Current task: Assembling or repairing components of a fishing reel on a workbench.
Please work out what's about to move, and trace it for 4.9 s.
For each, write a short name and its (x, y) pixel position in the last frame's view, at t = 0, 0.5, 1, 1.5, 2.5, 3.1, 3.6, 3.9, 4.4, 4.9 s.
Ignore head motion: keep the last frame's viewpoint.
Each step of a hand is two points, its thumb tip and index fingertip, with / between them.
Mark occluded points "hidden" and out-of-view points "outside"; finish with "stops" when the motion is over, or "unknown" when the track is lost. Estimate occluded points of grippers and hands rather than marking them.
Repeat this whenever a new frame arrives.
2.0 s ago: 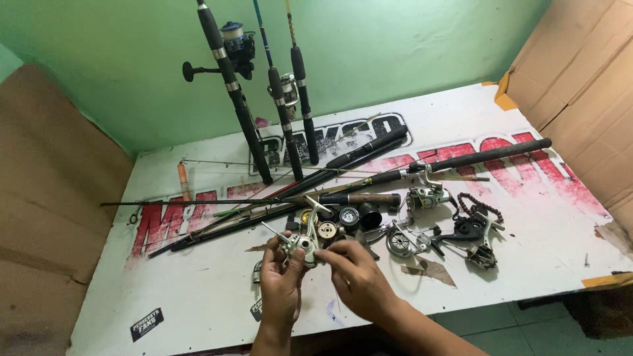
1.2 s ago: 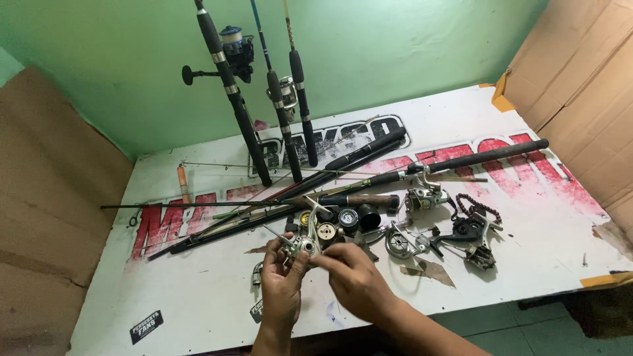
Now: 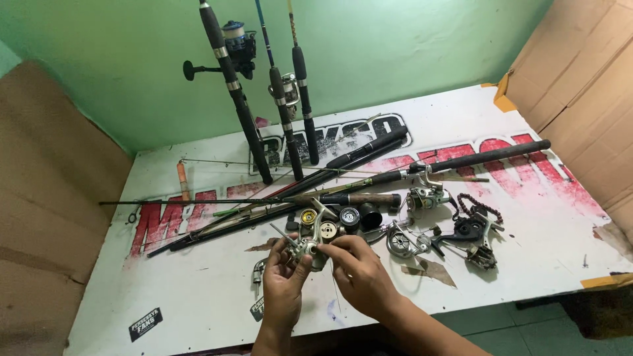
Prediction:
silver fishing reel body: (309, 251) (310, 252) (314, 253) (324, 255) (321, 253) (303, 251) (305, 253) (309, 260) stops
small dark piece of sandpaper: hidden hidden (344, 251) (346, 258) (343, 258) (358, 236) (343, 240) hidden hidden hidden
left hand: (308, 259)/(297, 235) (305, 259)/(297, 235) (311, 263)/(302, 239) (324, 267)/(317, 241) (316, 260)/(317, 242) (290, 254)/(293, 238) (312, 262)/(300, 242) (323, 273)/(312, 250) stops
right hand: (339, 266)/(322, 248) (337, 268)/(324, 251) (342, 264)/(338, 236) (334, 268)/(331, 243) (328, 269)/(326, 247) (356, 254)/(356, 233) (346, 245)/(342, 238) (336, 249)/(328, 241) (333, 249)/(326, 240) (338, 246)/(329, 239)

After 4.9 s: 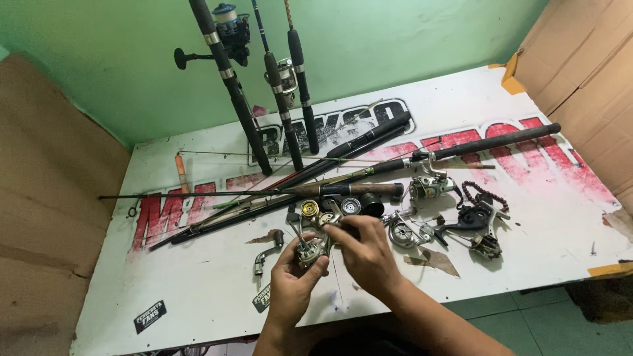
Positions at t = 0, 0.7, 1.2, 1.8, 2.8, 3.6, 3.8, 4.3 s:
right hand: (339, 235)/(329, 228) (336, 242)/(325, 231) (337, 241)/(324, 233) (341, 238)/(327, 227) (336, 243)/(324, 234) (332, 250)/(320, 235) stops

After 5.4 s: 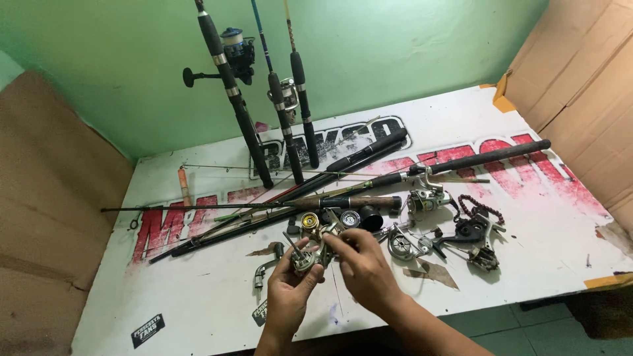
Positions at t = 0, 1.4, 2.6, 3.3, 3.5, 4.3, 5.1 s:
small dark piece of sandpaper: hidden hidden (338, 254) (324, 265) stops
left hand: (320, 270)/(308, 241) (319, 269)/(306, 241) (321, 273)/(307, 253) (312, 269)/(299, 252) (309, 268)/(298, 250) (313, 268)/(301, 239) (313, 269)/(302, 243)
right hand: (345, 254)/(327, 237) (343, 252)/(329, 235) (333, 264)/(324, 245) (325, 278)/(316, 254) (331, 278)/(316, 253) (336, 272)/(322, 247) (335, 278)/(320, 251)

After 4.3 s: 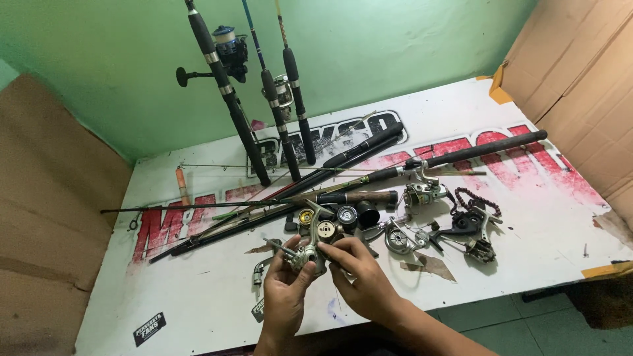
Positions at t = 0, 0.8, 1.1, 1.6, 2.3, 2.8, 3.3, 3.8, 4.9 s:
right hand: (334, 270)/(319, 245) (333, 276)/(317, 249) (333, 274)/(316, 249) (333, 272)/(317, 246) (329, 282)/(311, 256) (333, 272)/(318, 247) (333, 265)/(315, 248) (331, 266)/(323, 255) (336, 268)/(320, 243)

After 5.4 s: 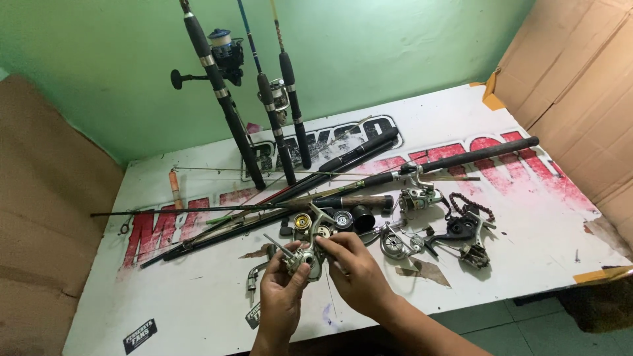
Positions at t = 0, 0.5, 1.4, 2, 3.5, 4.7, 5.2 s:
small dark piece of sandpaper: (322, 252) hidden hidden hidden (334, 290) (335, 285) (339, 248)
left hand: (305, 269)/(298, 244) (305, 271)/(299, 247) (303, 269)/(299, 245) (300, 268)/(296, 246) (297, 269)/(294, 245) (302, 268)/(293, 240) (300, 271)/(284, 242)
right hand: (333, 266)/(318, 240) (331, 263)/(316, 239) (335, 259)/(319, 236) (331, 267)/(311, 246) (332, 276)/(312, 266) (329, 270)/(312, 267) (345, 260)/(332, 241)

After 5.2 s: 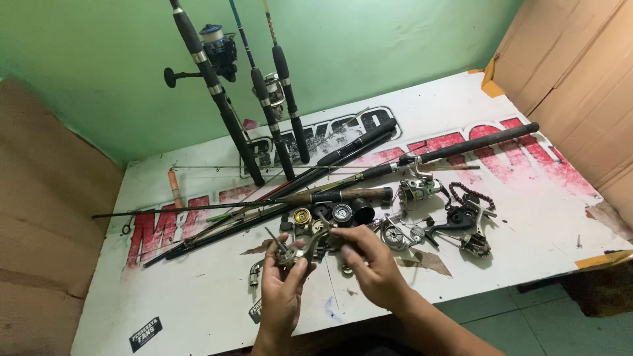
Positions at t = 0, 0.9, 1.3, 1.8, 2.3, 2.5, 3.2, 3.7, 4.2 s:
left hand: (301, 265)/(285, 236) (322, 271)/(304, 238) (322, 272)/(304, 239) (320, 272)/(302, 239) (310, 265)/(296, 238) (305, 263)/(293, 238) stops
right hand: (345, 252)/(332, 234) (330, 254)/(321, 239) (330, 257)/(319, 239) (329, 259)/(318, 238) (322, 263)/(315, 241) (323, 261)/(314, 238) (324, 265)/(312, 238) stops

